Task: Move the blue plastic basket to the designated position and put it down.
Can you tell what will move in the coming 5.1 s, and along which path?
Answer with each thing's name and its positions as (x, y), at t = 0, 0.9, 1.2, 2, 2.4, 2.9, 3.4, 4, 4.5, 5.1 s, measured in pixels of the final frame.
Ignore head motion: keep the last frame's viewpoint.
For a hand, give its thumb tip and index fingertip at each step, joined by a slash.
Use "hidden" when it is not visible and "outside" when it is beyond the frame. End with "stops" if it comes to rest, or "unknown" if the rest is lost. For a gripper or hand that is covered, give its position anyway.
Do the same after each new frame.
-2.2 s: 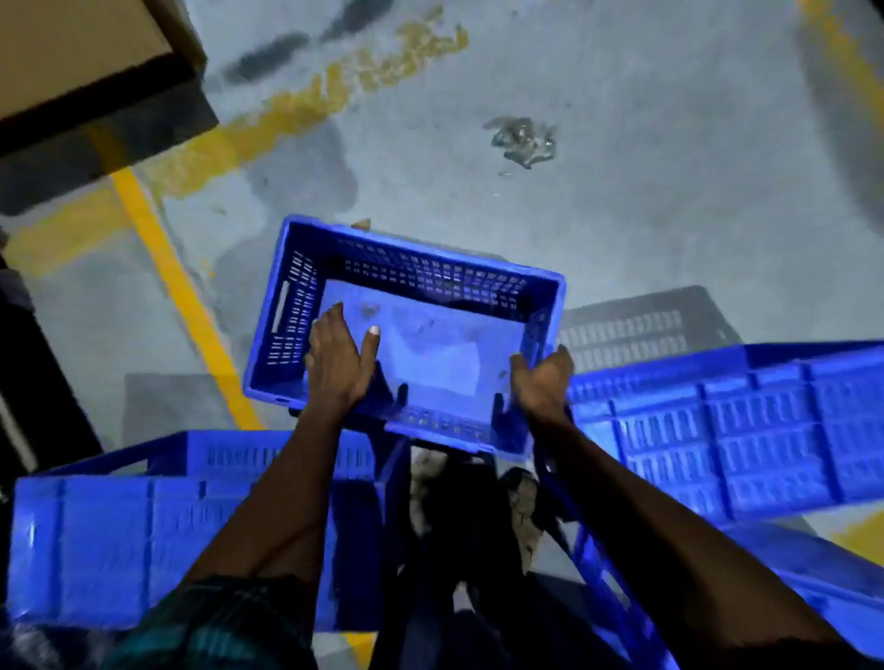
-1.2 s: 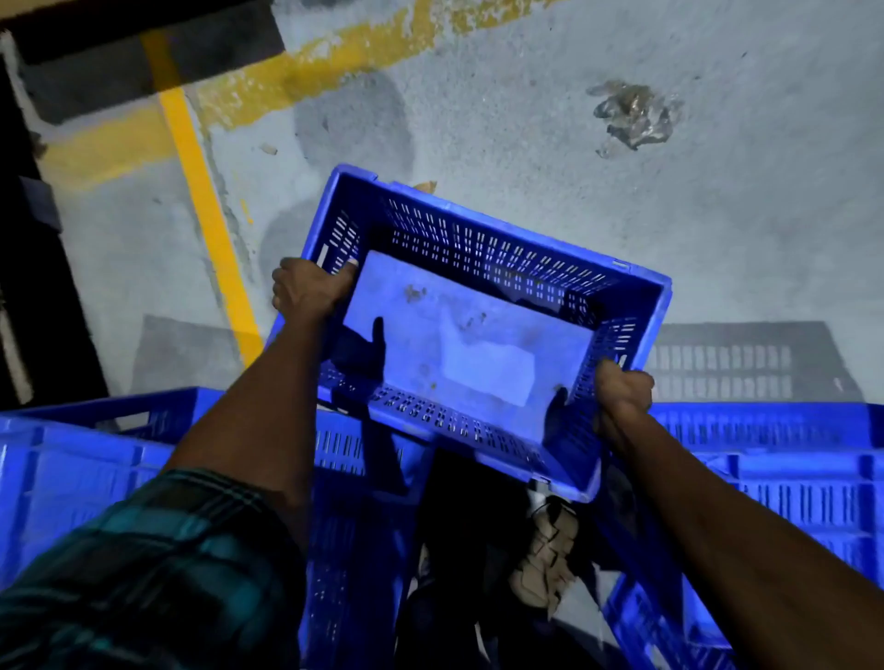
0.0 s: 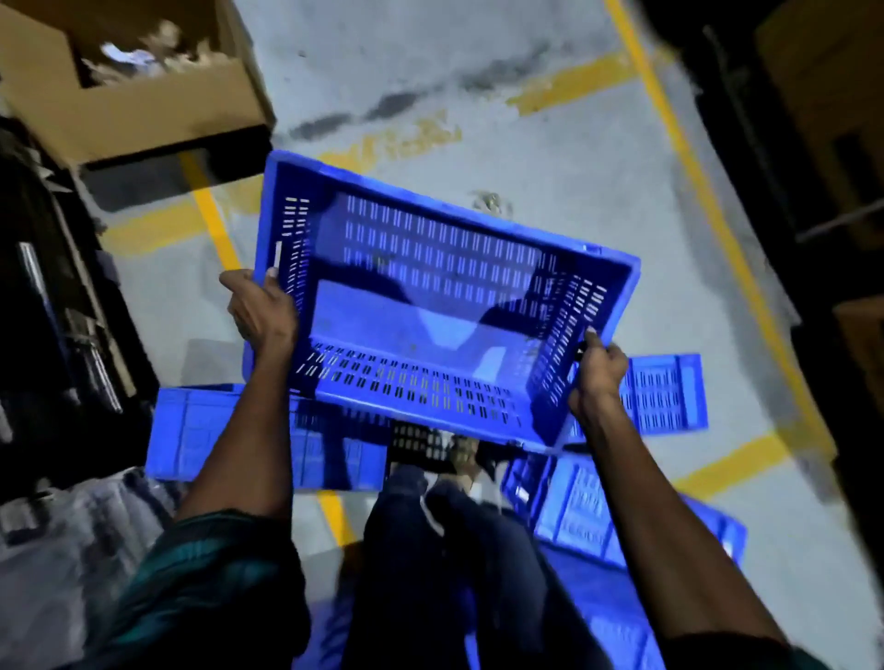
blue plastic basket with solid bottom: (439, 307) (678, 362) (719, 316) (761, 241) (856, 233) outside (809, 302) (730, 332) (716, 329) (756, 320)
left hand: (265, 270)/(253, 279) (550, 214)/(523, 215) (641, 100)/(614, 100) outside outside outside (875, 179)/(853, 167) (760, 250)/(747, 237) (743, 262)/(731, 241) (767, 283)/(767, 262)
right hand: (587, 330)/(586, 340) outside outside outside outside outside outside (809, 388)/(815, 402) (795, 385)/(802, 397) (789, 360)/(806, 377)

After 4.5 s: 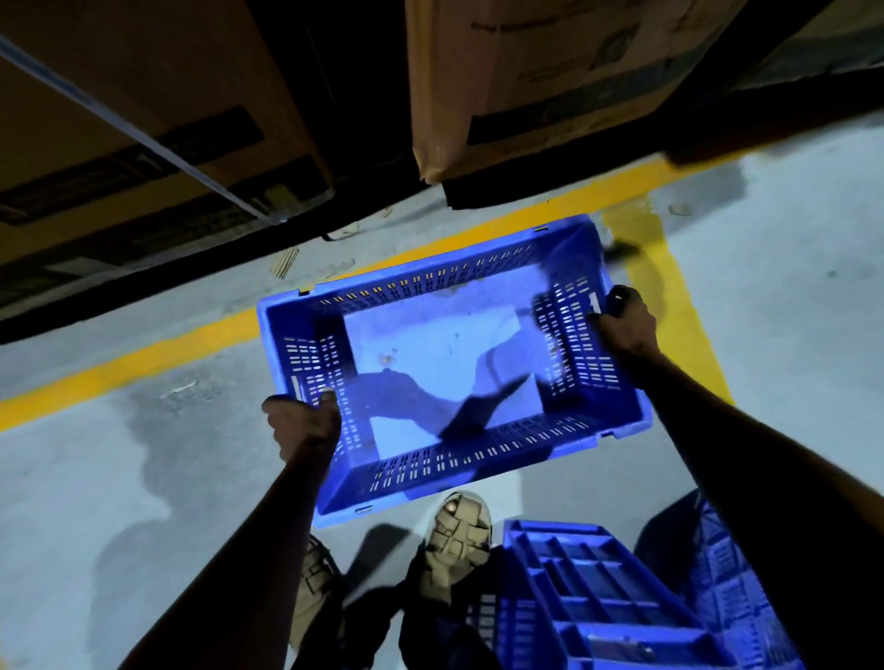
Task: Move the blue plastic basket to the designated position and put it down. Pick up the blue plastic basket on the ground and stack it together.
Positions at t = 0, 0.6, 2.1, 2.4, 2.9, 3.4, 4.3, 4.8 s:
blue plastic basket with solid bottom: (453, 367) (450, 359) (458, 360) (435, 357) stops
blue plastic basket with lattice bottom: (601, 601) (601, 601) (601, 601) (601, 601) (535, 626) (497, 549) (524, 597) outside
left hand: (328, 391)/(281, 405) (382, 447)/(330, 417) (365, 555)/(353, 511) outside/(407, 651) outside outside outside unknown
right hand: (590, 320)/(610, 295) (576, 457)/(618, 416) (478, 532)/(493, 526) outside outside outside unknown

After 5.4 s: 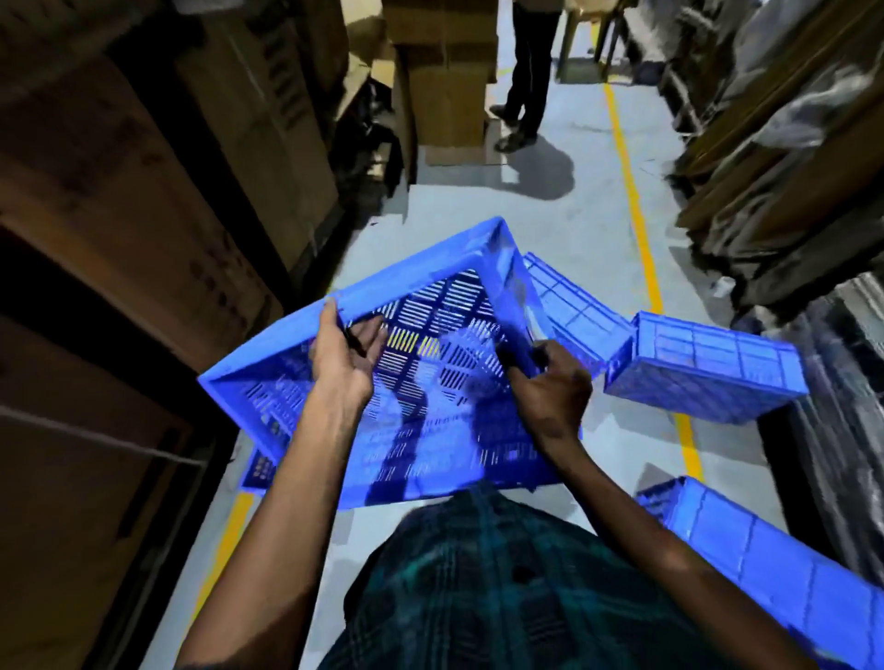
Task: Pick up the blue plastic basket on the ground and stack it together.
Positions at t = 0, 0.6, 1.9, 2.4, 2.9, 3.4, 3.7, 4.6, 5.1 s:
blue plastic basket with lattice bottom: (394, 373) (390, 354) (315, 335) (304, 368) (314, 396) (304, 405) (298, 403) (293, 402) (289, 402)
left hand: (335, 298)/(355, 307) (278, 422)/(271, 441) (201, 450)/(223, 457) (198, 465)/(230, 475) (234, 463)/(271, 487) (260, 462)/(273, 487) (260, 454)/(261, 478) (280, 446)/(266, 471) (306, 432)/(282, 460)
right hand: (503, 347)/(524, 363) (469, 296)/(496, 308) (366, 216)/(372, 225) (331, 259)/(344, 266) (326, 317)/(330, 314) (308, 338)/(310, 333) (315, 338)/(312, 337) (344, 350)/(329, 329) (344, 352)/(344, 333)

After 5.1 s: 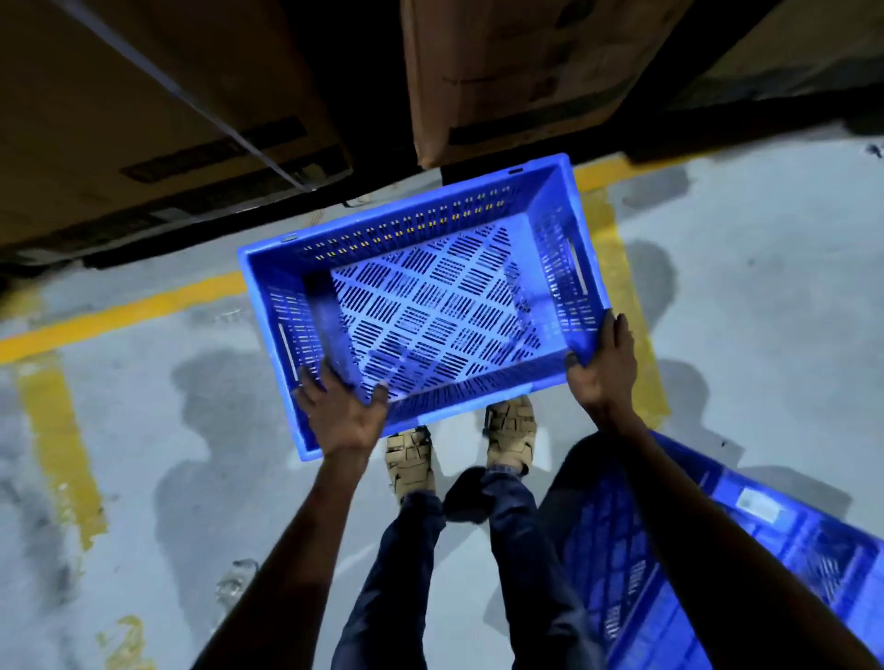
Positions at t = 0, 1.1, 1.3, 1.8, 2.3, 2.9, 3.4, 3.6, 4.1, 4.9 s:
blue plastic basket with lattice bottom: (428, 304) (572, 493) stops
blue lattice basket with white label: (691, 566) (691, 566) (691, 566) (659, 555) (652, 561) (593, 512) (575, 539) (569, 536) (545, 536) (537, 531)
left hand: (385, 384)/(326, 366) outside outside outside outside (570, 609)/(583, 624) (526, 647)/(535, 652) (526, 657)/(537, 652) (562, 634)/(565, 575) (560, 502)/(557, 468)
right hand: (568, 354)/(610, 319) outside outside outside outside outside/(544, 664) outside outside outside outside

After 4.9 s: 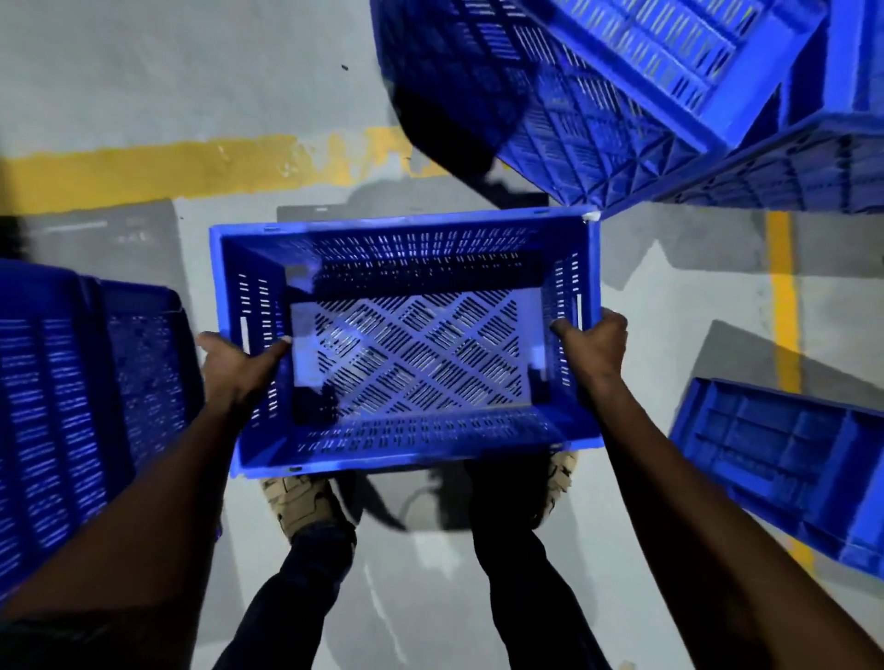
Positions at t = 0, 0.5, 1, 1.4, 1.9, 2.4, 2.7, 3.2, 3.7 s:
blue lattice basket with white label: (412, 343) (294, 407) hidden hidden hidden hidden outside outside outside
left hand: (287, 338)/(232, 336) outside unknown
right hand: (549, 318)/(574, 321) (691, 330)/(690, 329) unknown

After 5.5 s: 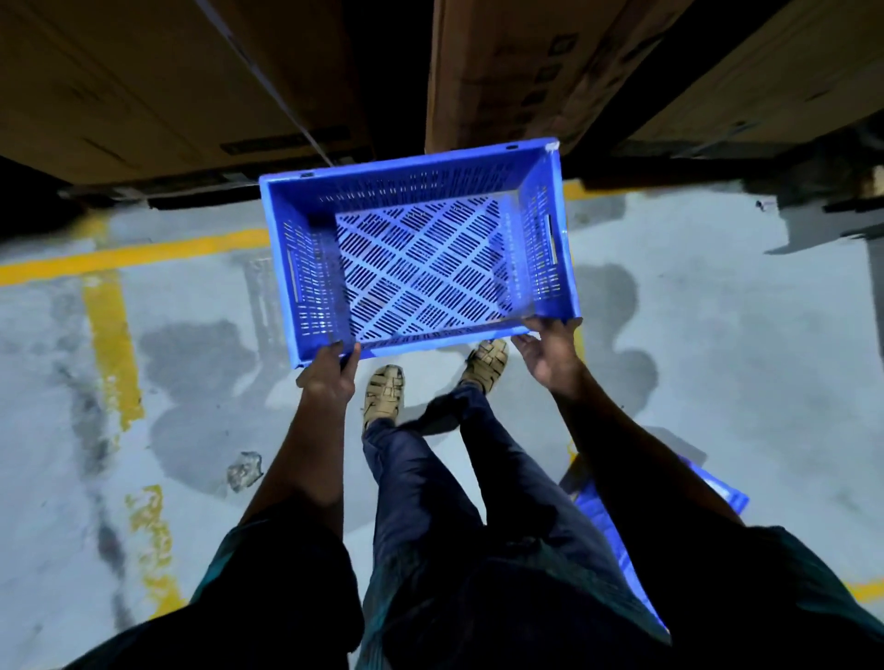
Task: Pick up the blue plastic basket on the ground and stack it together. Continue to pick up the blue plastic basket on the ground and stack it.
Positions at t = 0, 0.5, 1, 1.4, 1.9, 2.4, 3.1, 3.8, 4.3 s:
blue lattice basket with white label: (418, 256) (428, 230) (428, 230) (428, 230) (428, 230) (428, 230) hidden hidden hidden
blue lattice basket with white label: (649, 532) (649, 532) (649, 532) (649, 532) (649, 532) (649, 532) (622, 498) (603, 491) (578, 477)
right hand: (533, 307)/(551, 301) (510, 383)/(529, 365) (548, 583)/(572, 553) outside outside outside (660, 641)/(667, 642) (609, 619)/(610, 617) (562, 582)/(564, 584)

